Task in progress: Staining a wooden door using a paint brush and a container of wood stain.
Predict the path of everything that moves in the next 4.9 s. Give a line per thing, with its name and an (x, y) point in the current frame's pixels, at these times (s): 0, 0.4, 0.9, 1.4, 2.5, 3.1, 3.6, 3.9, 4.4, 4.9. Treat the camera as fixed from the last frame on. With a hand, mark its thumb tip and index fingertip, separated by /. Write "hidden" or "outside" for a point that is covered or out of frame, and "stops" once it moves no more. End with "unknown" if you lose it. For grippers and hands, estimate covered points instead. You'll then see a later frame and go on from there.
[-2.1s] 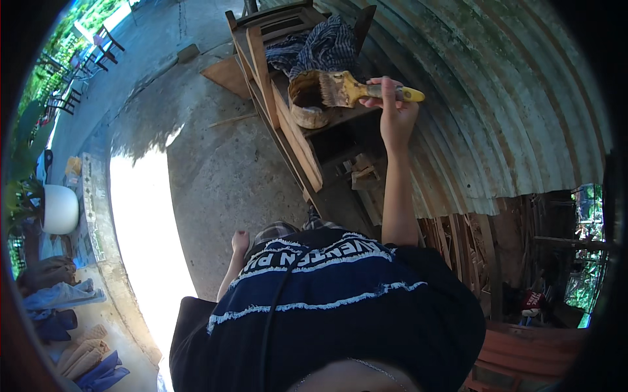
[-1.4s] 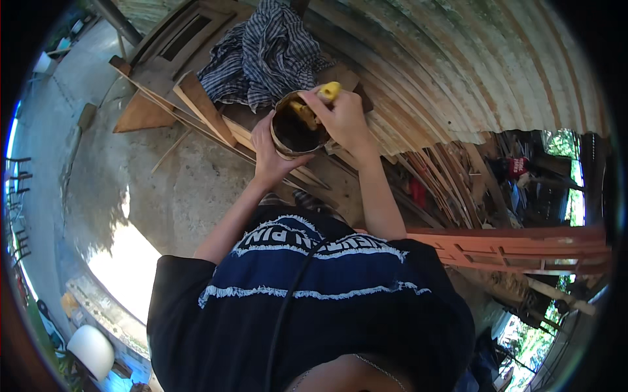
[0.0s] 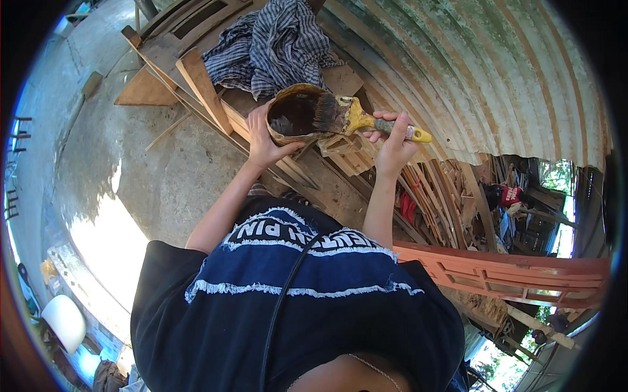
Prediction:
yellow-handled paint brush: (367, 121) (372, 114) (374, 118) (369, 115) (344, 117) (373, 104) (377, 103) (386, 106) (369, 123) (388, 211)
round wood stain container: (297, 116) (297, 115) (298, 115) (299, 114) (304, 116) (298, 115) (298, 115) (301, 115) (300, 115) (269, 106)
left hand: (302, 143)/(275, 103) (302, 142)/(273, 102) (302, 143)/(274, 101) (302, 142)/(273, 101) (307, 141)/(278, 101) (302, 142)/(274, 102) (302, 143)/(274, 103) (303, 143)/(275, 103) (301, 142)/(273, 103) (272, 138)/(237, 108)
right hand: (404, 116)/(384, 118) (419, 107)/(396, 109) (416, 115)/(394, 116) (400, 102)/(381, 106) (332, 103)/(340, 106) (410, 92)/(397, 98) (411, 89)/(398, 95) (424, 96)/(409, 101) (396, 114)/(386, 118) (397, 230)/(394, 225)

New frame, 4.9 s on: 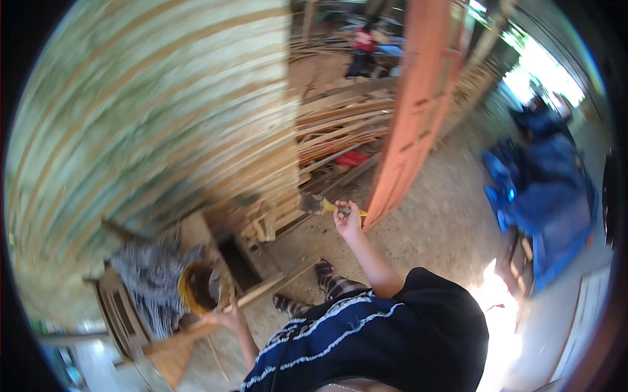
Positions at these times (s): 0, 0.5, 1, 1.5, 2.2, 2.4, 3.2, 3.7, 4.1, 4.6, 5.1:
yellow-handled paint brush: (330, 207) (398, 204) (440, 130) outside outside outside outside outside outside outside outside
left hand: (230, 296)/(199, 313) (244, 281)/(233, 298) (352, 182)/(348, 181) (371, 148)/(365, 147) (373, 124)/(374, 120) (376, 126)/(374, 124) (381, 129)/(381, 127) (389, 123)/(386, 123) (389, 124)/(385, 125) (388, 123)/(384, 124) (384, 127)/(382, 128)
right hand: (351, 202)/(345, 205) (399, 198)/(392, 201) (448, 130)/(444, 133) (509, 3)/outside outside outside outside outside outside unknown

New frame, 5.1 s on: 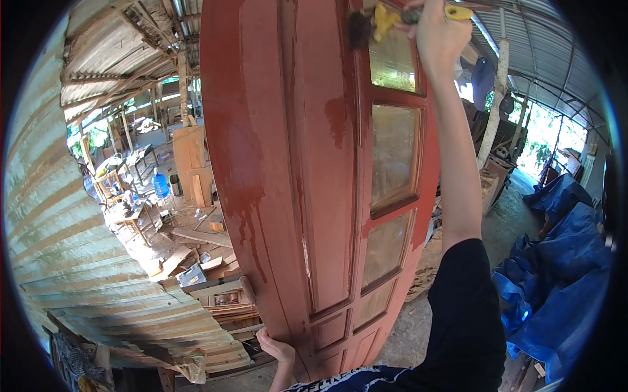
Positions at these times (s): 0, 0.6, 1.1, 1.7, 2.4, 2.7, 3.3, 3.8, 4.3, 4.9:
yellow-handled paint brush: (398, 19) (400, 76) (396, 136) outside (351, 13) outside (347, 132) outside outside outside
right hand: outside/(416, 8) outside (418, 89)/(402, 118) outside outside outside (385, 82)/(361, 117) outside outside outside

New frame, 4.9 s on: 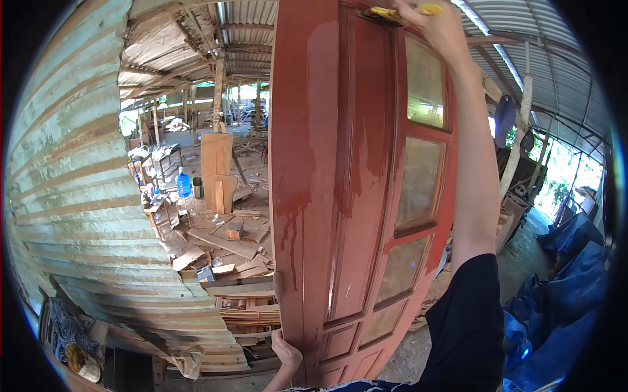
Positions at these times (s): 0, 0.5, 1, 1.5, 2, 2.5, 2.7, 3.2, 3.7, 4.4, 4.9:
yellow-handled paint brush: (398, 14) (397, 15) (409, 23) (410, 240) (431, 224) (429, 226) (397, 296) (432, 252) (423, 204) (407, 261) (396, 290)
left hand: (280, 339)/(288, 334) (279, 338)/(288, 334) (278, 342)/(286, 337) (276, 341)/(286, 333) (271, 341)/(269, 327) (263, 341)/(262, 329) (263, 341)/(261, 328) (265, 339)/(264, 326) (274, 343)/(268, 328) (280, 342)/(274, 326) (279, 344)/(276, 330)
right hand: (398, 2)/(401, 8) outside/(408, 19) outside/(420, 20) (423, 242)/(414, 243) (446, 209)/(436, 216) (434, 221)/(427, 220) (398, 295)/(394, 293) (449, 240)/(434, 244) (443, 194)/(424, 197) (459, 158)/(435, 173) (421, 289)/(402, 295)

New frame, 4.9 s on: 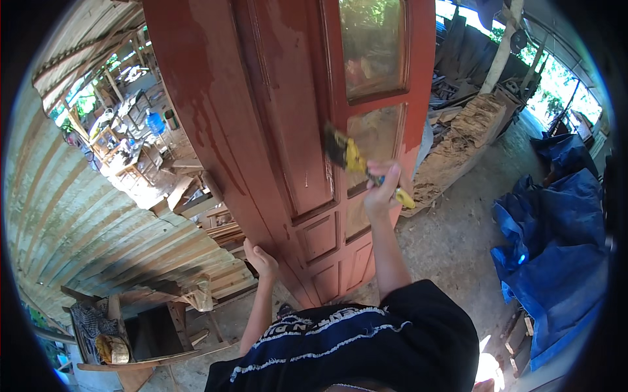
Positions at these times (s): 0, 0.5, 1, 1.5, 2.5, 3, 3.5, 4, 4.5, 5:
yellow-handled paint brush: (364, 168) (369, 185) (358, 216) (370, 207) (383, 189) (387, 164) (377, 217) (371, 246) (424, 173) (414, 155)
left hand: (254, 250)/(253, 233) (254, 247)/(250, 226) (253, 250)/(250, 230) (245, 247)/(242, 234) (236, 247)/(225, 232) (242, 246)/(230, 233) (234, 248)/(225, 234) (239, 250)/(237, 239) (240, 249)/(239, 239) (245, 250)/(251, 246)
right hand: (396, 166)/(374, 174) (397, 178)/(382, 181) (376, 213)/(369, 215) (384, 207)/(378, 210) (387, 176)/(380, 185) (405, 153)/(390, 159) (378, 224)/(375, 220) (375, 238)/(366, 244) (464, 190)/(432, 183) (410, 166)/(415, 152)

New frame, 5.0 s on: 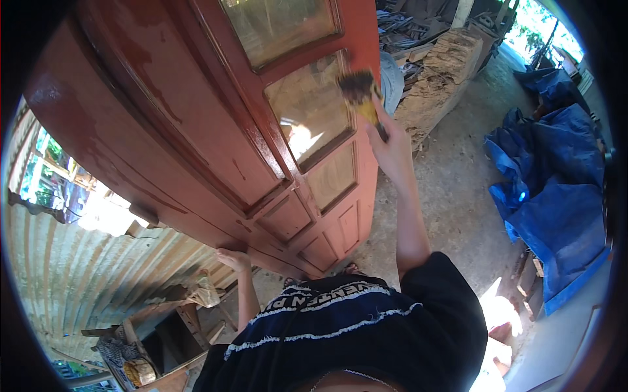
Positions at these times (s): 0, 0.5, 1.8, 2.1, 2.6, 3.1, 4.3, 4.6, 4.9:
yellow-handled paint brush: (370, 111) (362, 132) (372, 118) (383, 136) (384, 141) (378, 157) outside (231, 147) (145, 65)
left hand: (217, 251)/(226, 243) (221, 252)/(231, 247) (214, 249)/(213, 235) (208, 251)/(207, 235) (205, 254)/(207, 240) (212, 255)/(215, 239) (224, 250)/(231, 232) (228, 250)/(236, 240) (229, 251)/(239, 240)
right hand: (368, 126)/(371, 107) (358, 145)/(363, 124) (377, 135)/(379, 116) (384, 150)/(383, 133) (388, 149)/(389, 134) (383, 162)/(384, 147) outside (243, 158)/(226, 119) (172, 86)/(146, 41)

